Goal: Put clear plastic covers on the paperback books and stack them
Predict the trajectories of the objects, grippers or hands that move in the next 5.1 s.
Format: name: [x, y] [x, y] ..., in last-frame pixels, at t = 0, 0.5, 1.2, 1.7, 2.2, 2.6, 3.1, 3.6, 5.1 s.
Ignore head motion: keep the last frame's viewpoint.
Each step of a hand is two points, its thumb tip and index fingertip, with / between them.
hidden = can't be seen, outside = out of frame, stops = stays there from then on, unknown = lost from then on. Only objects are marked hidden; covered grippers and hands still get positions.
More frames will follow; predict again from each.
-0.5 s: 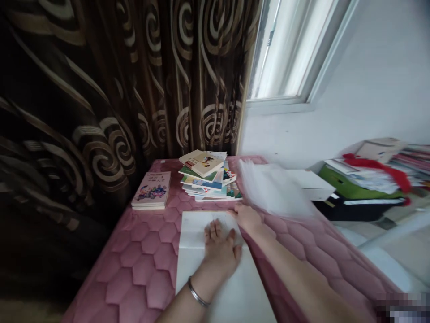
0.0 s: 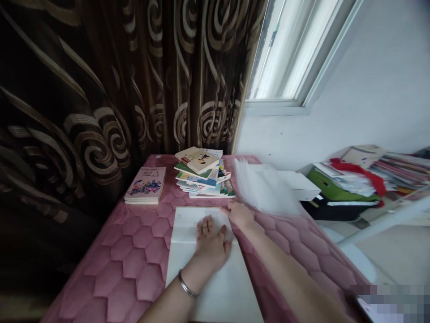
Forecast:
left hand: [230, 240]/[224, 227] [231, 241]/[225, 227] [191, 222]/[190, 209] [187, 222]/[179, 208] [182, 215]/[181, 205] [193, 206]/[195, 205] [196, 198]/[194, 201] [192, 197]/[191, 201] [164, 242]/[156, 250]
right hand: [223, 210]/[228, 213] [224, 209]/[229, 212] [195, 217]/[194, 206] [216, 218]/[221, 208] [234, 221]/[234, 217] [231, 224]/[233, 215] [228, 231]/[226, 229] unknown

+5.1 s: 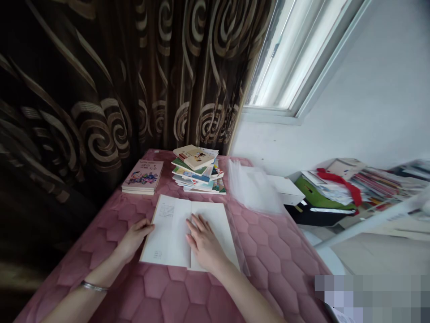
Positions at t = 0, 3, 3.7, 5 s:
cream illustrated paperback book: [189, 233] [216, 234] [214, 236] [205, 237]
clear plastic book cover: [198, 235] [221, 235] [218, 237] [209, 238]
left hand: [157, 225]/[149, 233] [227, 242]/[225, 219] [196, 230]/[196, 218] [193, 233]/[191, 218]

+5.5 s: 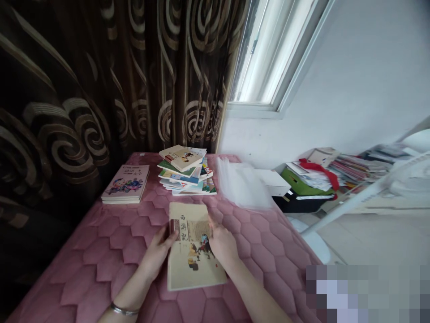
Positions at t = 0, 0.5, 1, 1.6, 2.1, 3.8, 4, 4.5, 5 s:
cream illustrated paperback book: [194, 245] [191, 243] [186, 241] [204, 234] [182, 239] hidden [190, 247] [190, 247] [187, 247]
clear plastic book cover: [198, 246] [195, 245] [188, 243] [197, 237] [182, 243] [180, 210] [182, 200] stops
left hand: [177, 230]/[174, 221] [179, 233]/[174, 222] [173, 228]/[170, 221] [182, 246]/[192, 228] [152, 220]/[165, 220] unknown
right hand: [214, 228]/[210, 215] [207, 222]/[206, 213] [199, 228]/[196, 225] [203, 218]/[205, 214] [189, 261]/[185, 257] [200, 202]/[198, 207] [196, 184]/[195, 184] [204, 216]/[199, 213] [205, 294]/[188, 244]

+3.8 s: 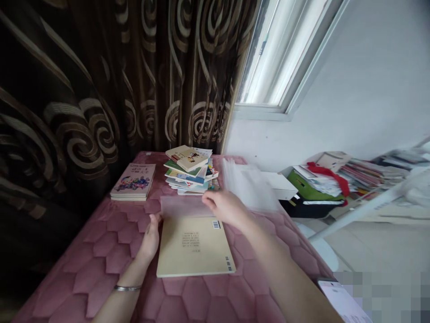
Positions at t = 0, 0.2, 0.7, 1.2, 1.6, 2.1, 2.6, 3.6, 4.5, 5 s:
clear plastic book cover: [188, 208] [189, 199] stops
right hand: [207, 201]/[204, 206] [202, 184]/[201, 184] [210, 216]/[205, 212] [209, 291]/[193, 242] [210, 282]/[193, 245] [205, 255]/[199, 257] [220, 221]/[221, 222] [218, 211]/[213, 212] [204, 221]/[199, 207] [175, 239]/[174, 221]

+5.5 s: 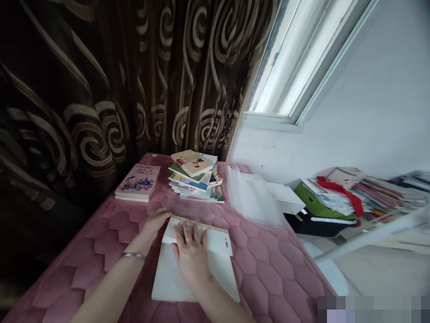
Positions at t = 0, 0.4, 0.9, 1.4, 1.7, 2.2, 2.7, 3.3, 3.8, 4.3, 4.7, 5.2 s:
right hand: [173, 243]/[174, 226] [174, 243]/[173, 227] [174, 244]/[172, 227] [174, 244]/[172, 228] [185, 236]/[182, 227] [211, 225]/[208, 220] unknown

